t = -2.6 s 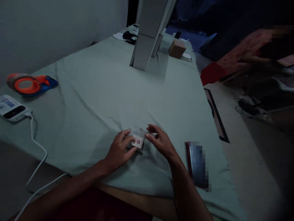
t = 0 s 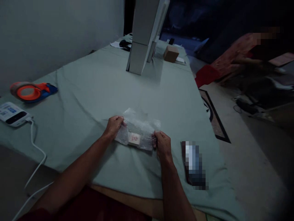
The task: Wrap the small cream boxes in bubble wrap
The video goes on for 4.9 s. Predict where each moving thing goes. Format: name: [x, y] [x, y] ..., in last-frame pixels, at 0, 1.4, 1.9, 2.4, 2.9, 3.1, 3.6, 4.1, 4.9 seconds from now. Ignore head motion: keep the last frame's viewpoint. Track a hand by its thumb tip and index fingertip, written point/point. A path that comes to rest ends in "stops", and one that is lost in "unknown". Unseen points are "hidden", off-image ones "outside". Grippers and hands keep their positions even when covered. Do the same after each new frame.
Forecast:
small cream box with red logo: [134, 139] [134, 142] [162, 149] [167, 153] [167, 153] [161, 151] [135, 142] [132, 142] [132, 142]
clear bubble wrap sheet: [137, 131] [132, 141] [136, 141] [135, 139] [132, 139] [132, 140] [132, 138] [132, 138] [134, 133]
left hand: [124, 117]/[124, 120] [131, 165]/[130, 167] [131, 161]/[131, 141] [132, 161]/[131, 143] [133, 164]/[135, 151] [133, 169]/[136, 154] [128, 163]/[130, 154] [120, 167]/[124, 156] [123, 147]/[125, 149]
right hand: [156, 130]/[152, 136] [138, 146]/[134, 134] [163, 153]/[166, 143] [139, 150]/[135, 142] [143, 152]/[142, 143] [160, 154]/[160, 141] [137, 146]/[134, 134] [133, 146]/[131, 135] [139, 145]/[138, 132]

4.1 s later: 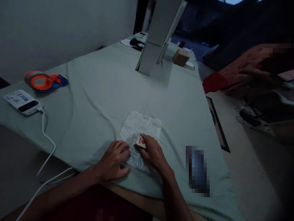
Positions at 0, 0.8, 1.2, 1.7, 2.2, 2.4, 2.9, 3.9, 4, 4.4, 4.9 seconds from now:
small cream box with red logo: [141, 142] [141, 143] [142, 141] [142, 142] [141, 145] [139, 144] [138, 145] [138, 145] [138, 145] [140, 146] [143, 147]
clear bubble wrap sheet: [139, 138] [141, 134] [142, 130] [142, 130] [141, 136] [142, 132] [140, 131] [140, 132] [142, 133] [148, 137] [146, 136]
left hand: [127, 166]/[132, 155] [132, 146]/[134, 148] [134, 146]/[135, 141] [140, 139]/[138, 141] [138, 140]/[139, 140] [138, 139]/[139, 138] [130, 135]/[131, 130] [138, 136]/[135, 137] [138, 138]/[139, 139] [140, 147]/[142, 147] [141, 148]/[144, 146]
right hand: [140, 146]/[139, 135] [148, 146]/[147, 133] [147, 143]/[147, 145] [146, 141]/[146, 145] [153, 139]/[151, 139] [143, 149]/[141, 146] [140, 147]/[137, 143] [144, 149]/[138, 147] [145, 152]/[139, 148] [159, 154]/[166, 145] [152, 147]/[158, 135]

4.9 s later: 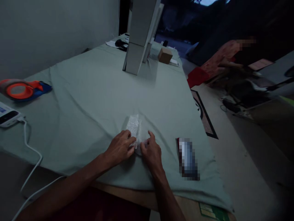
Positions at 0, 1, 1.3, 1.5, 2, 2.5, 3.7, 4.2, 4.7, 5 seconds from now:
small cream box with red logo: [135, 144] [130, 139] [132, 144] [131, 144] [131, 143] [131, 148] [131, 141] [132, 139] [131, 138] [130, 136]
clear bubble wrap sheet: [138, 134] [133, 130] [134, 133] [134, 134] [134, 137] [132, 147] [131, 138] [132, 138] [131, 138] [130, 136]
left hand: [133, 145]/[135, 143] [131, 143]/[134, 131] [131, 144]/[136, 133] [131, 144]/[136, 132] [129, 143]/[131, 132] [129, 144]/[131, 140] [132, 137]/[131, 123] [133, 134]/[132, 123] [130, 135]/[131, 125] [129, 134]/[132, 126]
right hand: [143, 143]/[148, 131] [135, 149]/[134, 130] [144, 137]/[146, 128] [138, 130]/[142, 125] [136, 135]/[136, 136] [139, 151]/[132, 141] [135, 135]/[134, 131] [135, 134]/[131, 135] [135, 136]/[132, 134] [133, 142]/[131, 137]

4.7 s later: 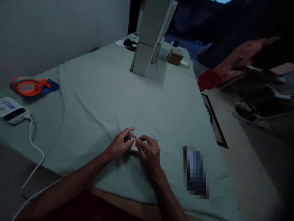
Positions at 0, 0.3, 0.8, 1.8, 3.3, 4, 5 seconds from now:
small cream box with red logo: [135, 145] [134, 144] [136, 147] [132, 144] [139, 154] stops
clear bubble wrap sheet: [134, 144] [134, 142] [135, 144] [135, 141] [140, 141] [141, 140] [141, 137]
left hand: [133, 141]/[135, 129] [132, 140]/[136, 130] [131, 143]/[136, 141] [130, 149]/[131, 135] [142, 128]/[141, 131] [141, 135]/[132, 119] [128, 125]/[125, 114]
right hand: [138, 143]/[135, 140] [136, 149]/[134, 143] [136, 149]/[134, 143] [144, 142]/[147, 130] [138, 139]/[147, 126] [157, 133]/[154, 136] [159, 134]/[159, 129]

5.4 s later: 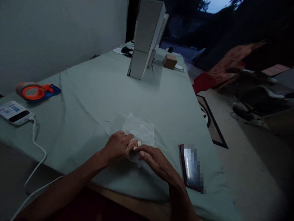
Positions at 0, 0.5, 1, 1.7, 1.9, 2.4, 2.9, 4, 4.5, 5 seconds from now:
small cream box with red logo: [136, 145] [135, 147] [155, 142] [165, 150] [165, 150] [163, 149] [135, 143] stops
clear bubble wrap sheet: [139, 137] [136, 144] [134, 142] [134, 140] [133, 141] [131, 141] [131, 139] [131, 139] [132, 137] [133, 134]
left hand: [135, 141]/[135, 143] [126, 159]/[133, 140] [130, 165]/[132, 141] [129, 163]/[131, 140] [127, 165]/[131, 144] [129, 168]/[134, 153] [123, 157]/[127, 149] [113, 162]/[125, 147] [115, 158]/[124, 151] [122, 154]/[127, 153]
right hand: [140, 151]/[134, 152] [143, 155]/[142, 149] [154, 146]/[158, 137] [138, 143]/[135, 136] [139, 143]/[135, 136] [164, 153]/[166, 143] [137, 148]/[134, 135] [136, 150]/[139, 136] [140, 159]/[135, 158] [136, 146]/[135, 137]

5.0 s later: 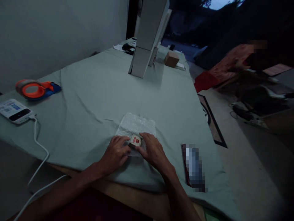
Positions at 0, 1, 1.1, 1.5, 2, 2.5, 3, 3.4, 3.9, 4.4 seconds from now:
clear bubble wrap sheet: [136, 133] [137, 132] [137, 132] [138, 136] [137, 133] [133, 133] [136, 133] [142, 138] [143, 138] [140, 136]
left hand: [125, 153]/[130, 153] [132, 141]/[133, 142] [133, 141]/[133, 143] [132, 142]/[133, 141] [126, 140]/[128, 129] [120, 137]/[118, 128] [130, 140]/[130, 140] [132, 145]/[137, 149] [135, 147]/[138, 146] [135, 147]/[140, 146]
right hand: [139, 145]/[138, 136] [139, 143]/[140, 145] [139, 143]/[140, 146] [147, 140]/[147, 139] [135, 149]/[132, 143] [136, 146]/[132, 144] [136, 147]/[132, 144] [152, 149]/[150, 144] [145, 147]/[149, 138] [143, 140]/[145, 134]

